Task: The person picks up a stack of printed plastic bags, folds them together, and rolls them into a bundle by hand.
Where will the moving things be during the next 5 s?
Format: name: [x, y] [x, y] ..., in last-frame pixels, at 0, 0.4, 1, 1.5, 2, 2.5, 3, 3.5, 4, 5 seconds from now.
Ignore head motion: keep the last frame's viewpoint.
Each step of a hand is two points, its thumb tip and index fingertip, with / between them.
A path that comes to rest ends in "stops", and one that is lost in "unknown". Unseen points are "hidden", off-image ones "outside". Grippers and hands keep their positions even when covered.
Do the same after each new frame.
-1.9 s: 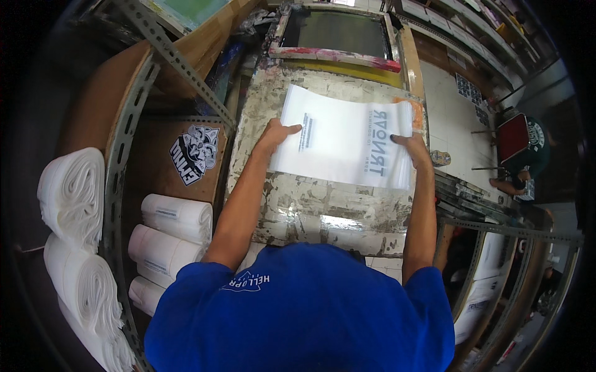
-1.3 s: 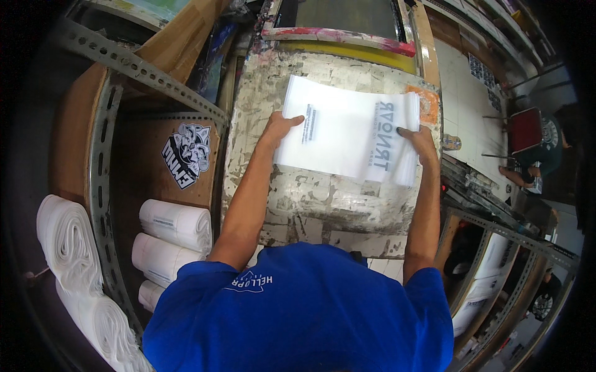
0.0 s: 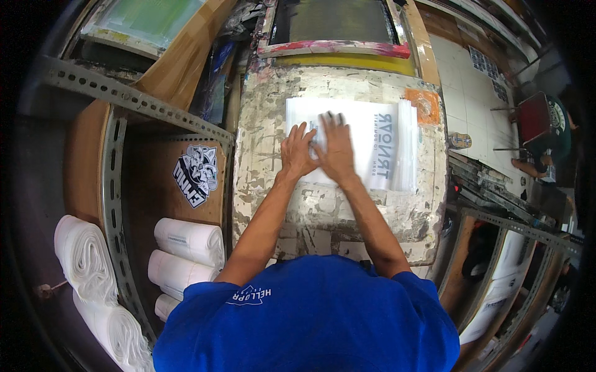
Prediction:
left hand: [321, 159]/[314, 130] [324, 166]/[312, 131] [337, 180]/[336, 161] [344, 223]/[351, 204] [340, 223]/[344, 204] [337, 219]/[331, 197] [346, 194]/[314, 193] [350, 206]/[321, 209] unknown
right hand: [317, 142]/[331, 116] [360, 138]/[376, 121] [354, 181]/[365, 162] [410, 262]/[420, 258] [401, 327]/[411, 325] [409, 331]/[416, 327] [468, 361]/[478, 358] unknown

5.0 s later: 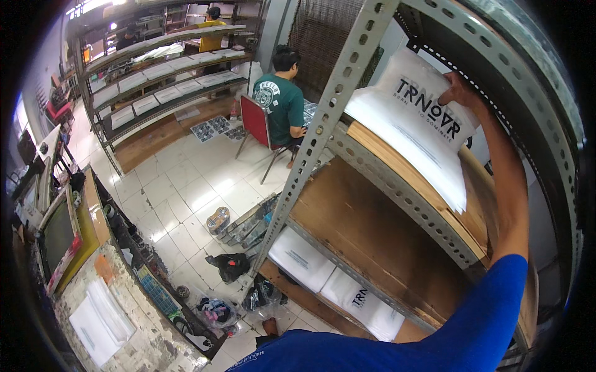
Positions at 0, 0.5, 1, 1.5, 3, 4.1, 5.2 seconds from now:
stack of white TRNOVR plastic bags: [414, 126] [506, 272] hidden outside outside [157, 370] outside
right hand: [444, 103]/[440, 83] [520, 156]/[535, 122] unknown

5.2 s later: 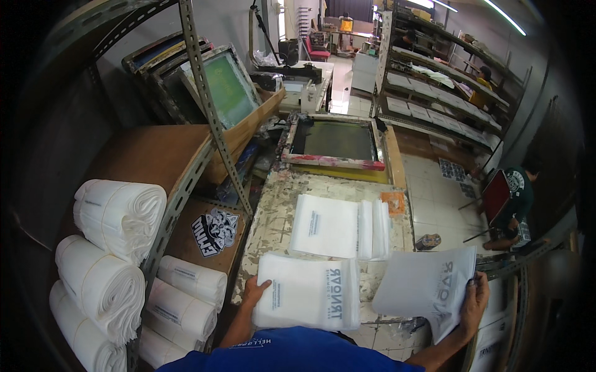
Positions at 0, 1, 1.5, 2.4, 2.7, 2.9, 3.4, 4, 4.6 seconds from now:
stack of white TRNOVR plastic bags: [306, 292] [303, 292] [303, 294] [306, 293] [308, 294] [308, 293] [315, 269] stops
left hand: [269, 282]/[268, 279] [256, 271]/[267, 272] [269, 289]/[265, 278] [272, 291]/[267, 280] [273, 288]/[270, 278] [275, 286]/[272, 277] [268, 281]/[265, 272] [277, 278]/[272, 273] [275, 281]/[271, 277]
right hand: [469, 283]/[471, 274] [354, 276]/[355, 272] [329, 289]/[334, 276] [340, 298]/[364, 279] [341, 292]/[356, 287] [342, 294]/[354, 287] [351, 294]/[369, 278] [347, 298]/[354, 289] [345, 299]/[351, 290]

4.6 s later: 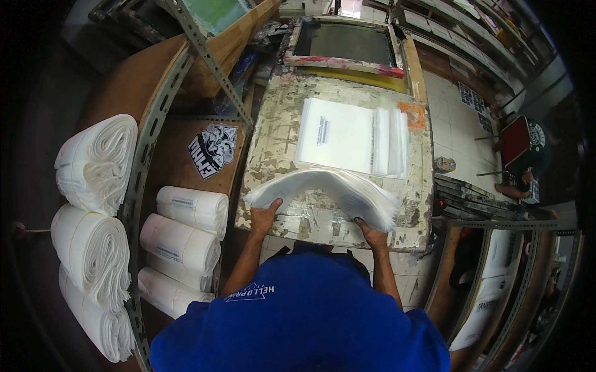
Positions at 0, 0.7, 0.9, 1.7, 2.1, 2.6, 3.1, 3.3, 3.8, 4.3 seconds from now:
stack of white TRNOVR plastic bags: [322, 188] [328, 210] [329, 206] [346, 135] [346, 138] [347, 137] [353, 138] stops
left hand: [280, 199]/[276, 194] [286, 208]/[284, 207] [284, 205]/[281, 205] [304, 129]/[302, 132] [307, 135]/[303, 133] [354, 153]/[354, 137] [344, 114]/[353, 128] [352, 138]/[344, 133] stops
right hand: [357, 220]/[364, 210] [366, 222]/[370, 211] [372, 218]/[377, 206] [386, 137]/[387, 131] [383, 139]/[384, 135] [383, 138]/[392, 135] [347, 132]/[361, 135] [356, 146]/[360, 140] [378, 170]/[383, 146] [388, 164]/[387, 156]

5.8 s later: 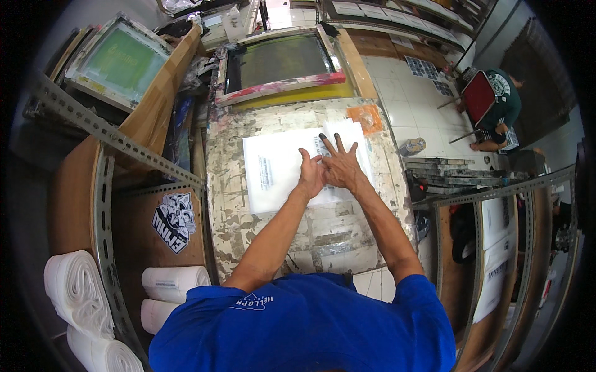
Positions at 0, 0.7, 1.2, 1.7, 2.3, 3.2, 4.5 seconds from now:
stack of white TRNOVR plastic bags: [305, 168] [303, 168] [307, 166] [311, 165] [313, 164] [328, 164] [332, 158]
left hand: [299, 147]/[324, 156] [271, 179]/[248, 181] [275, 175]/[254, 176] [280, 171]/[267, 170] [282, 170]/[262, 158] [305, 169]/[285, 162] [310, 164]/[296, 157]
right hand: [327, 172]/[325, 161] [339, 172]/[339, 162] [342, 172]/[342, 160] [343, 171]/[342, 160] [342, 169]/[341, 158] [345, 164]/[375, 146] [339, 170]/[373, 141]

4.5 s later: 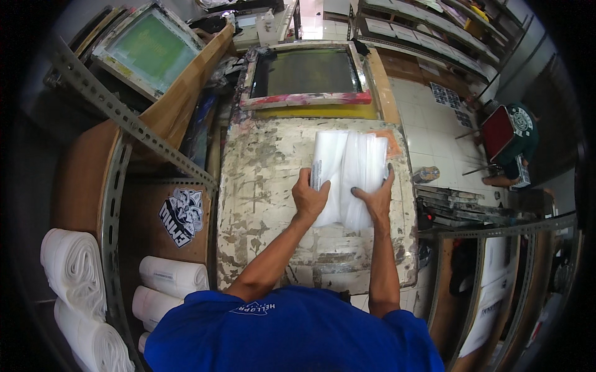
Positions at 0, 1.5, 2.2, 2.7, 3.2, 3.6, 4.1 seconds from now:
stack of white TRNOVR plastic bags: [348, 179] [339, 193] [335, 193] [335, 189] [326, 187] [321, 181] [318, 180]
left hand: [326, 181]/[313, 172] [389, 215]/[399, 161] [378, 184]/[378, 147] [305, 218]/[292, 193] [327, 228]/[291, 193] [346, 214]/[287, 199] [333, 207]/[289, 192]
right hand: [353, 191]/[391, 167] [338, 229]/[356, 200] [338, 226]/[359, 194] [336, 226]/[352, 196] [319, 221]/[341, 204] [313, 230]/[331, 207] [325, 232]/[335, 205]

